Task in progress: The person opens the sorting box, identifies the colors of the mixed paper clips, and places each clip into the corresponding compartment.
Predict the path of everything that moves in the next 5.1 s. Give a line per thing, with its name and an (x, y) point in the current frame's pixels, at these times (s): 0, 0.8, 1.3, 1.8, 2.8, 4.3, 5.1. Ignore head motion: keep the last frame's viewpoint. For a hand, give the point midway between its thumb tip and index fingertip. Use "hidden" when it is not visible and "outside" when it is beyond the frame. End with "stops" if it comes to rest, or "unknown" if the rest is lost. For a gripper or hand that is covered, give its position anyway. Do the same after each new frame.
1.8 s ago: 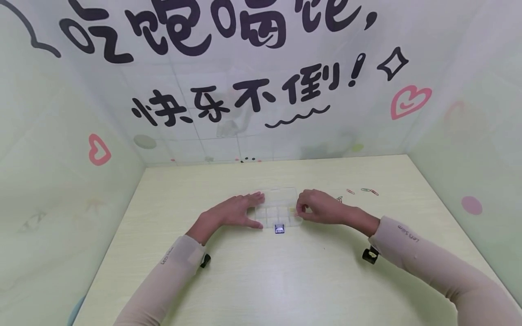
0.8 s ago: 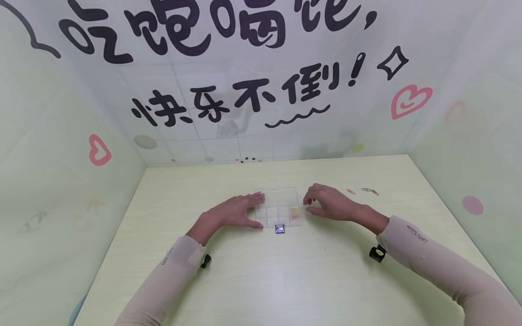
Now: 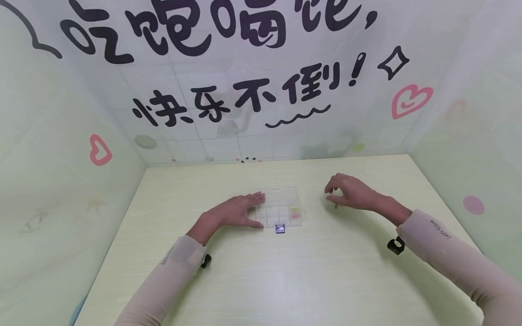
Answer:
pink paper clip: (350, 191) (350, 191) (350, 191) (351, 192) (350, 192) (342, 190) (323, 197)
right hand: (319, 197) (339, 188) (343, 190) (343, 191) (343, 192) (337, 191) (319, 198)

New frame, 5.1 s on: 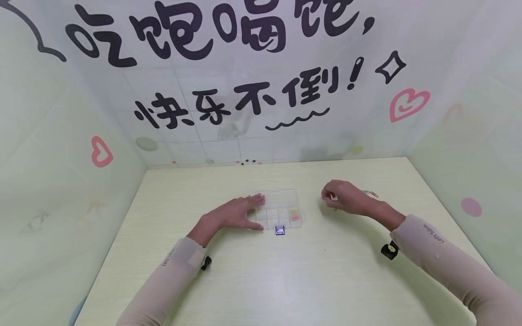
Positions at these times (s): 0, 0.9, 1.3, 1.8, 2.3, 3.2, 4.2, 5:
pink paper clip: (322, 198) (296, 217) (293, 218) (295, 219) (295, 219) hidden hidden hidden
right hand: (318, 200) (294, 215) (288, 219) (295, 210) (314, 201) (327, 207) (326, 208) (322, 206)

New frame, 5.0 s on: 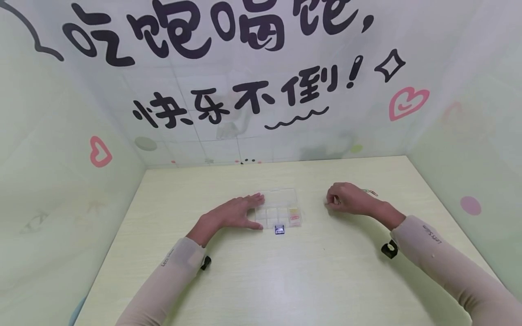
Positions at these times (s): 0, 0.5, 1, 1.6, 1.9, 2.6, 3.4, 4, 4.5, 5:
red paper clip: (327, 206) (315, 203) (303, 205) (288, 206) (285, 208) (282, 212) stops
right hand: (322, 206) (312, 204) (299, 205) (284, 207) (280, 208) (279, 207) (298, 203) (318, 200) (330, 201) (333, 202)

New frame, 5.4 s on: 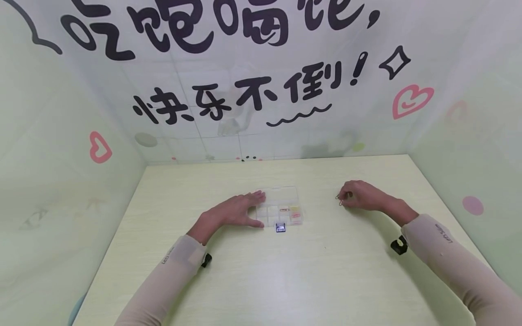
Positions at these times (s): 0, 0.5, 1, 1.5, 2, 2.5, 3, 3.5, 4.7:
red paper clip: (341, 203) (340, 202) (338, 201) (328, 202) (313, 201) (296, 203) (287, 205) (283, 207) (285, 209)
right hand: (334, 203) (334, 204) (332, 203) (324, 203) (308, 203) (293, 203) (283, 206) (277, 207) (308, 201)

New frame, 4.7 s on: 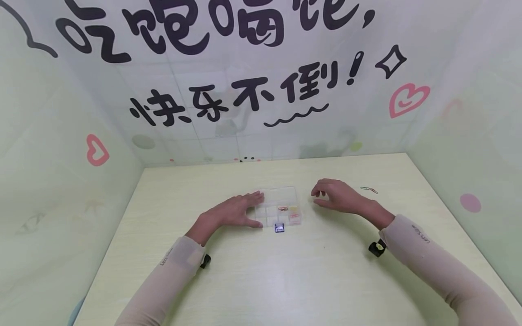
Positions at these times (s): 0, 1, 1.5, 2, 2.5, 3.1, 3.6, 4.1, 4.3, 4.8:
red paper clip: (374, 191) hidden hidden (374, 189) (374, 190) (373, 192) (373, 192) (373, 190) (370, 189) (354, 189)
right hand: (307, 199) (346, 187) (360, 185) (366, 186) (365, 188) (365, 192) (366, 194) (365, 192) (363, 192) (349, 192)

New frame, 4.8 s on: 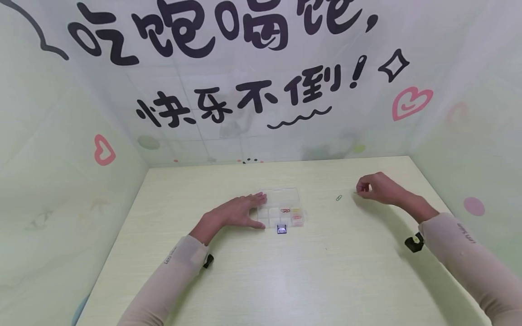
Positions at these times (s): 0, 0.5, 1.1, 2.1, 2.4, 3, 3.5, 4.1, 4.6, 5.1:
red paper clip: (356, 192) (340, 197) (320, 200) (289, 207) (285, 209) stops
right hand: (351, 194) (336, 197) (315, 200) (285, 207) (279, 209) (282, 207) (300, 200) (325, 192) (332, 195) (332, 197)

